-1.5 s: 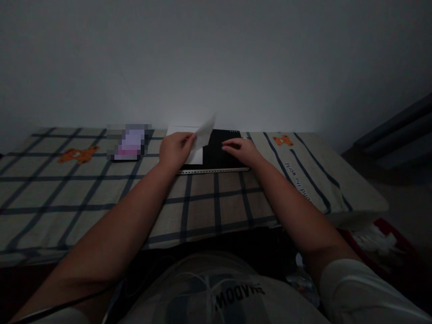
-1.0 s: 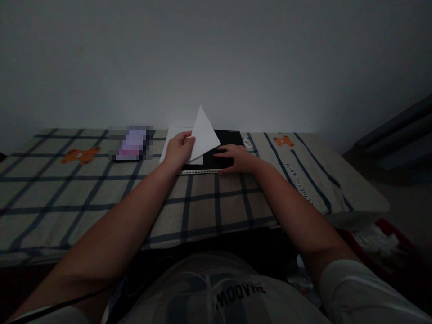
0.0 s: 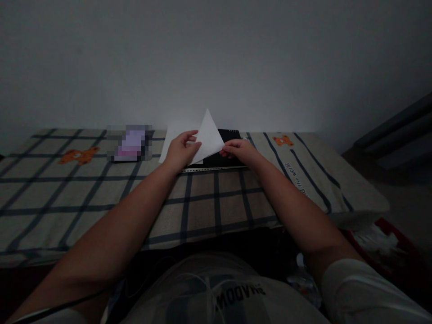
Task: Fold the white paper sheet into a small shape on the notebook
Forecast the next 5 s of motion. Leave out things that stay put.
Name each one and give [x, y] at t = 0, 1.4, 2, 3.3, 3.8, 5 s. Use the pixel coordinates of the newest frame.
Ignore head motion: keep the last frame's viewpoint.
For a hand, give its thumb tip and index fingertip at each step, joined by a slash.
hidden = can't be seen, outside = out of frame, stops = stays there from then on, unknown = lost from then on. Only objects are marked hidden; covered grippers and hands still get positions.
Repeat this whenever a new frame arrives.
small creased white paper: [207, 140] [209, 140] [219, 136] stops
black notebook: [211, 157] [211, 157] [211, 157] [211, 157] [211, 157] [206, 146]
large white perforated sheet: [181, 144] [181, 144] [181, 144] [181, 145] [169, 136] [184, 152]
right hand: [220, 148]/[221, 150] [231, 150]/[234, 155] [237, 144]/[237, 151] [198, 169]/[193, 161] [200, 166]/[197, 161] [211, 151]/[207, 142]

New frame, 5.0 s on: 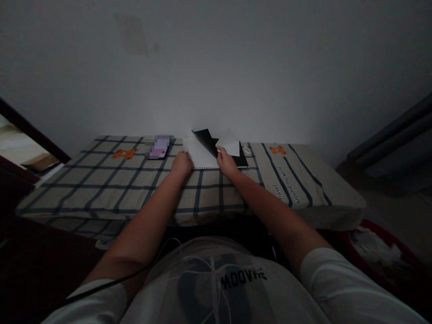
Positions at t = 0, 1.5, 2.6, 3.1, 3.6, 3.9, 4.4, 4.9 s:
small creased white paper: [229, 143] [229, 143] [221, 146] [220, 146] stops
large white perforated sheet: [198, 154] [187, 147] hidden hidden hidden hidden hidden hidden
left hand: [188, 161]/[189, 157] [197, 162]/[198, 157] [213, 171]/[216, 153] [210, 173]/[215, 150] [214, 170]/[216, 150] [214, 173]/[213, 153] [214, 164]/[216, 160] [210, 150]/[209, 148]
right hand: [219, 155]/[215, 148] [212, 162]/[208, 161] [222, 164]/[218, 158] [221, 165]/[218, 158] [222, 163]/[217, 158] [222, 163]/[218, 160] [221, 158]/[222, 162] [224, 153]/[223, 156]

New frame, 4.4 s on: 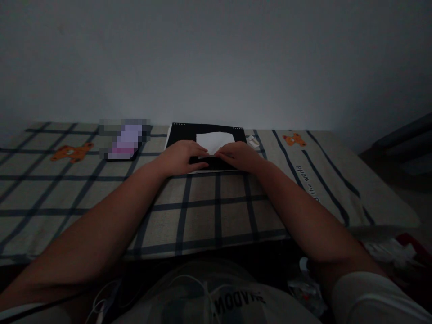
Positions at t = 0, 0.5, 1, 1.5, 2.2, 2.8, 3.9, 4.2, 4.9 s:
small creased white paper: [214, 143] [211, 145] [207, 140] [205, 152] [208, 160] [209, 159] [211, 161] stops
left hand: [207, 165]/[210, 158] [200, 145]/[199, 140] [210, 142]/[211, 136] [210, 144]/[209, 145] [207, 143]/[204, 149] [210, 143]/[205, 150] [210, 146]/[205, 150] [207, 139]/[203, 145] [202, 136]/[200, 141]
right hand: [217, 155]/[218, 159] [221, 149]/[219, 151] [212, 143]/[212, 144] [222, 130]/[224, 141] [215, 141]/[218, 150] stops

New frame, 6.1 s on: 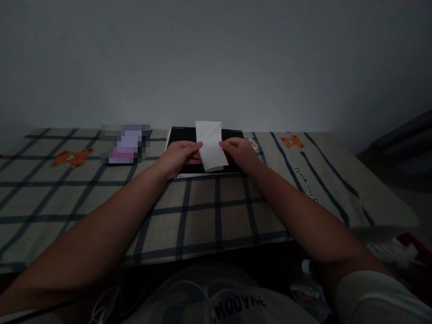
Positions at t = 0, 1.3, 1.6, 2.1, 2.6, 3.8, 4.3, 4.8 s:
small creased white paper: [211, 146] [210, 140] [209, 140] [210, 136] [209, 137] [210, 130] [209, 140] [210, 145]
left hand: [204, 142]/[202, 149] [206, 144]/[203, 150] [205, 145]/[198, 152] [207, 146]/[204, 149] [205, 148]/[201, 151] [204, 152]/[205, 153] [206, 146]/[205, 153] [206, 145]/[203, 151]
right hand: [218, 143]/[220, 151] [218, 144]/[218, 148] [217, 144]/[216, 148] [217, 146]/[218, 149] [216, 148]/[217, 150] stops

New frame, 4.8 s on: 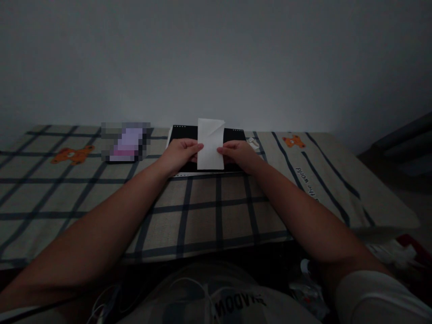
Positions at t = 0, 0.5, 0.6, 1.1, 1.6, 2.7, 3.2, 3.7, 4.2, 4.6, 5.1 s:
small creased white paper: [211, 144] [211, 150] stops
left hand: [207, 144]/[204, 149] [206, 146]/[201, 150] [206, 144]/[202, 151] [204, 139]/[199, 147] [198, 138]/[195, 143] [212, 168]/[211, 149] [212, 165]/[206, 147] [212, 168]/[205, 146] [207, 159]/[203, 143] [202, 148]/[201, 141] [202, 149]/[203, 143]
right hand: [215, 150]/[218, 152] [216, 152]/[217, 154] [216, 153]/[217, 154] [215, 157]/[216, 157] [215, 156]/[217, 156] [214, 166]/[208, 152] [213, 164]/[208, 160] stops

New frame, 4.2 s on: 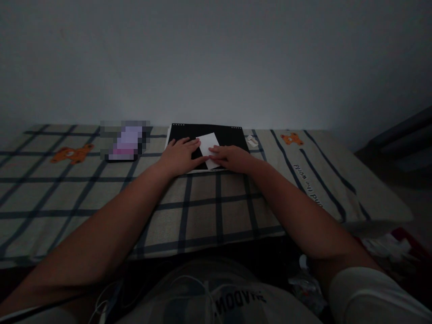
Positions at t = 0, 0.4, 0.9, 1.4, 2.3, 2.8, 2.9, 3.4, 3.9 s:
left hand: [207, 157]/[202, 141] [201, 146]/[200, 140] [201, 147]/[202, 141] [208, 164]/[202, 138] [202, 147]/[200, 142] [200, 142]/[200, 141] [201, 144]/[200, 141] [201, 146]/[200, 137] [207, 154]/[205, 142]

